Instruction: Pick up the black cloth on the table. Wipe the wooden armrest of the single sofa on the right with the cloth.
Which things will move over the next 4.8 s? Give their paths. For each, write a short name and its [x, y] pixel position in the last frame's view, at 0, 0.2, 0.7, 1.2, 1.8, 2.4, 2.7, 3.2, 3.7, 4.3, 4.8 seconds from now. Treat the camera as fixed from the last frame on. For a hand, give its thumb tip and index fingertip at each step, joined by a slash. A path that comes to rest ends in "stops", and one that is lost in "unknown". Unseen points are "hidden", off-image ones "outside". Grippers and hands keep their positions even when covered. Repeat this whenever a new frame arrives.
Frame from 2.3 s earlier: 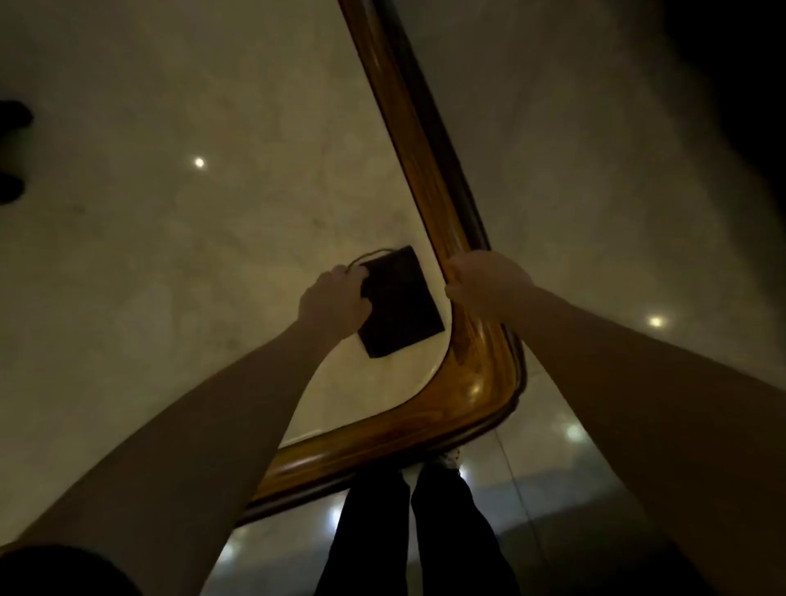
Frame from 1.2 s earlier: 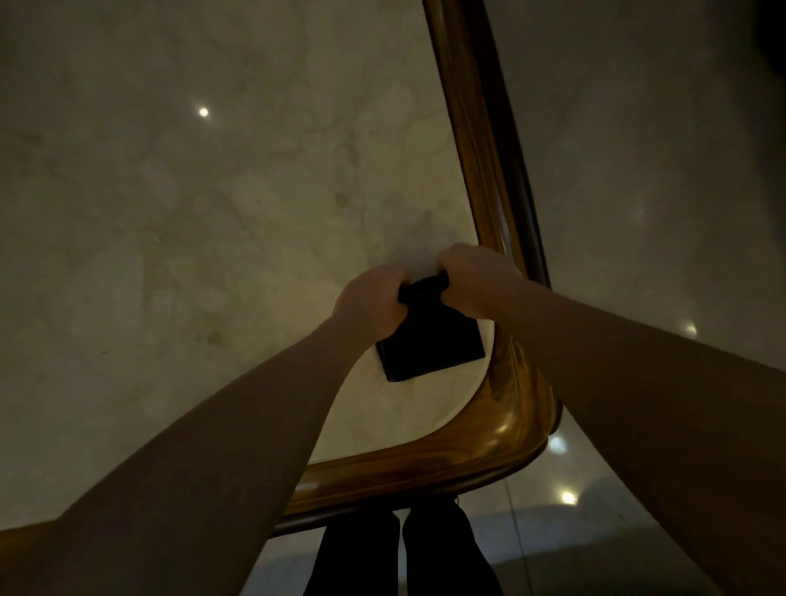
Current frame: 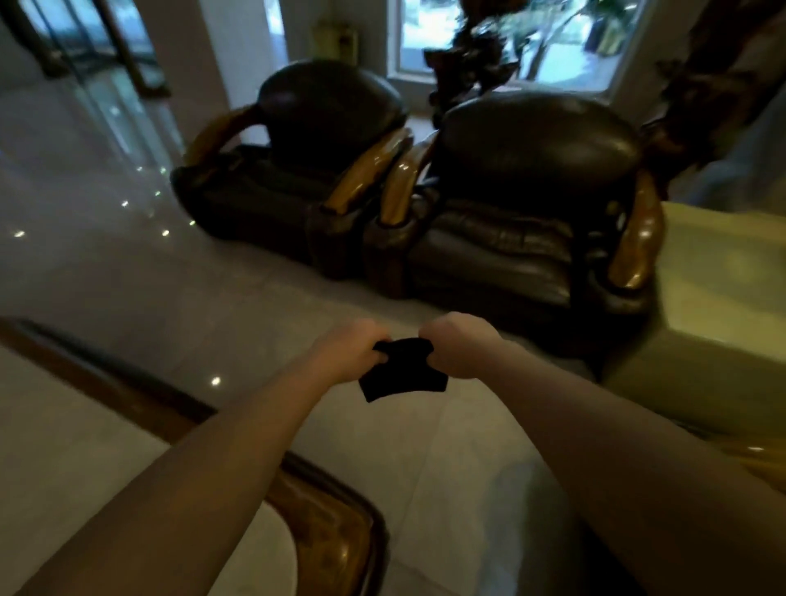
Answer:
black cloth: [404, 370] [507, 326] [627, 283] [648, 220] [702, 180] [691, 175] [679, 189] [658, 218] [650, 223] stops
left hand: [387, 354]/[392, 348] [489, 303]/[498, 297] [623, 251]/[627, 243] [641, 201]/[650, 194] [696, 164]/[697, 163] [682, 165]/[684, 166] [672, 180]/[673, 180] [651, 206]/[651, 206] [642, 206]/[639, 204] [644, 216]/[633, 209] [643, 218]/[631, 211]
right hand: [429, 352]/[427, 355] [541, 308]/[541, 309] [681, 264]/[659, 260] [687, 214]/[674, 215] [734, 178]/[721, 181] [713, 174]/[704, 177] [699, 187]/[689, 190] [675, 214]/[670, 215] [664, 213]/[661, 212] [653, 215]/[661, 214] [652, 217]/[663, 214]

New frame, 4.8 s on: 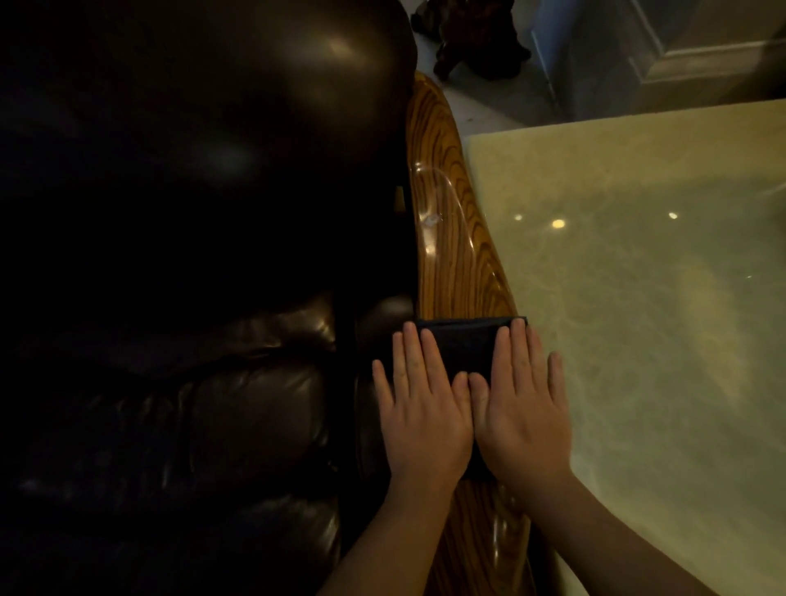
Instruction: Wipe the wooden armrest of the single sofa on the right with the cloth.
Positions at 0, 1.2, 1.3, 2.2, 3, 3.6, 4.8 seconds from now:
black cloth: [469, 375] [444, 239] [443, 229] [439, 181] [460, 346] [465, 380] [476, 411]
left hand: [456, 376]/[418, 337] [436, 224]/[406, 190] [434, 212]/[403, 180] [431, 170]/[408, 136] [452, 348]/[419, 305] [458, 378]/[428, 333] [443, 356]/[453, 351]
right hand: [480, 372]/[511, 330] [451, 227]/[481, 195] [448, 215]/[477, 184] [440, 166]/[462, 141] [469, 342]/[488, 300] [474, 375]/[496, 332] [507, 354]/[504, 356]

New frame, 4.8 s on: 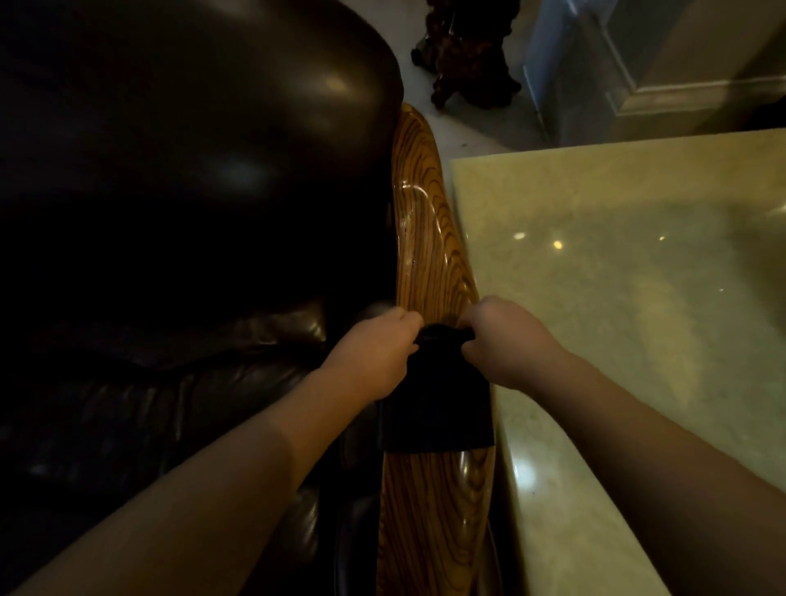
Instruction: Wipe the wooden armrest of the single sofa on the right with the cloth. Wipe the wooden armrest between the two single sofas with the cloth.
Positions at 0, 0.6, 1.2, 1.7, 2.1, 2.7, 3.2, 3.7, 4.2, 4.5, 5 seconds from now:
black cloth: [438, 391] [403, 385] hidden hidden hidden hidden outside outside outside outside outside
left hand: [412, 344]/[420, 339] [372, 383]/[393, 352] unknown
right hand: [466, 342]/[463, 343] [434, 367]/[451, 387] unknown

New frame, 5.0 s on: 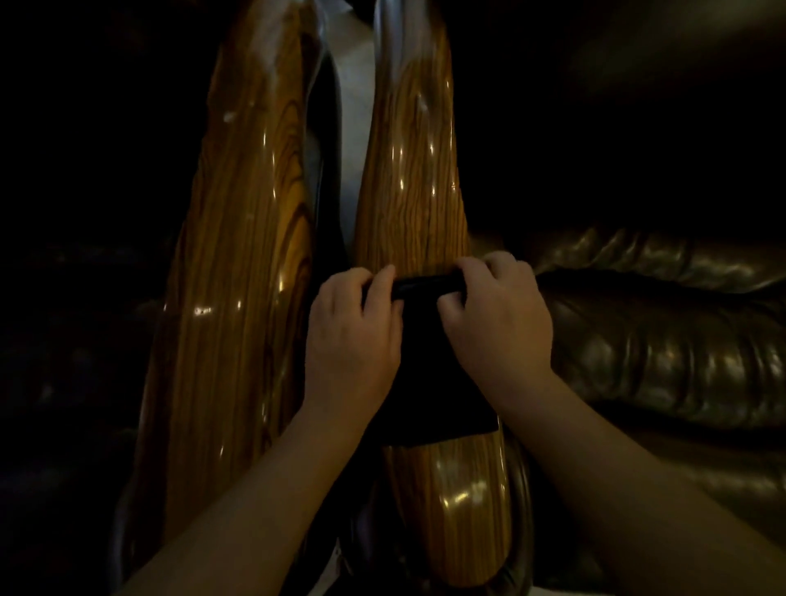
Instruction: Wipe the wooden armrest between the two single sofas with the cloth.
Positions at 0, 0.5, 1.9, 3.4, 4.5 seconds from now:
black cloth: [427, 365] [428, 343] [425, 155] [419, 203] [436, 328]
left hand: [391, 305]/[379, 268] [414, 330]/[376, 284] [417, 118]/[387, 76] [410, 177]/[379, 133] [424, 308]/[391, 256]
right hand: [458, 287]/[463, 272] [439, 328]/[464, 288] [435, 127]/[458, 95] [428, 182]/[449, 145] [443, 309]/[464, 262]

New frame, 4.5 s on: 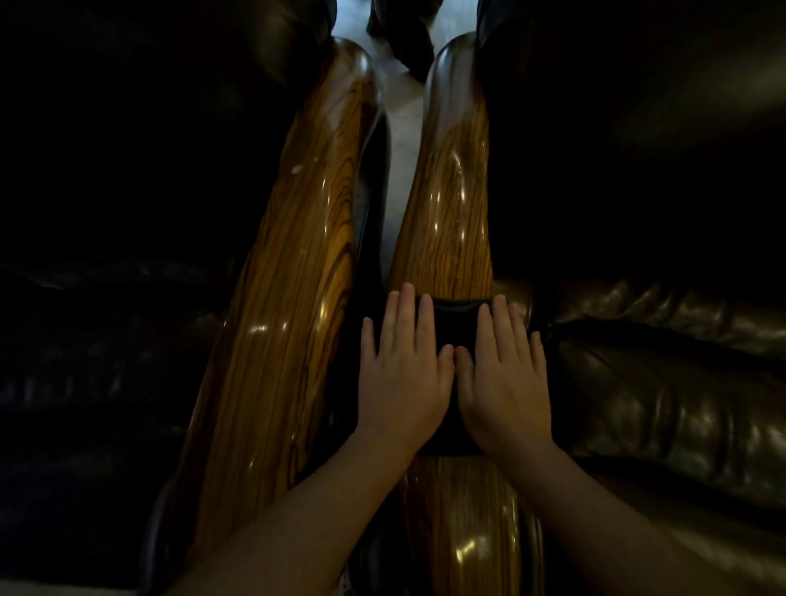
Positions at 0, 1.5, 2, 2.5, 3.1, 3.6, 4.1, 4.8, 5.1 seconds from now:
black cloth: [454, 362] [360, 436] [140, 480] [218, 436] [229, 395] [246, 378] [269, 283] [306, 162] [307, 156]
left hand: [444, 344]/[419, 294] [340, 423]/[352, 401] [130, 440]/[126, 423] [214, 365]/[217, 350] [221, 361]/[212, 320] [242, 362]/[230, 318] [264, 259]/[255, 222] [295, 142]/[273, 109] [294, 137]/[273, 105]
right hand: [463, 346]/[486, 305] [397, 406]/[376, 415] [193, 459]/[167, 455] [258, 382]/[256, 361] [245, 366]/[275, 336] [261, 369]/[297, 335] [278, 265]/[311, 231] [308, 140]/[334, 112] [310, 135]/[337, 108]

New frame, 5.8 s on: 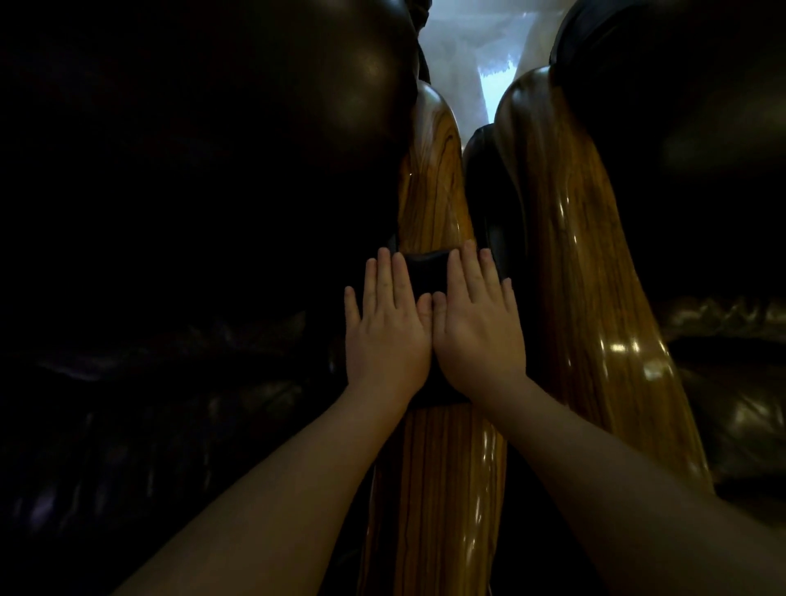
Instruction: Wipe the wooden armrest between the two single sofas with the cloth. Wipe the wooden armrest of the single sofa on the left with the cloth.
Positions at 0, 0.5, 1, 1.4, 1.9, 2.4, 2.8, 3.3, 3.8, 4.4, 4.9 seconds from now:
black cloth: [431, 313] [431, 433] [426, 470] [434, 468] [453, 590] hidden hidden hidden hidden hidden outside
left hand: [422, 296]/[390, 255] [420, 420]/[388, 370] [430, 426]/[384, 357] [424, 418]/[416, 362] [406, 553]/[401, 528] unknown
right hand: [441, 291]/[459, 251] [443, 421]/[469, 374] [444, 433]/[475, 379] [448, 417]/[460, 380] [502, 539]/[517, 571] unknown

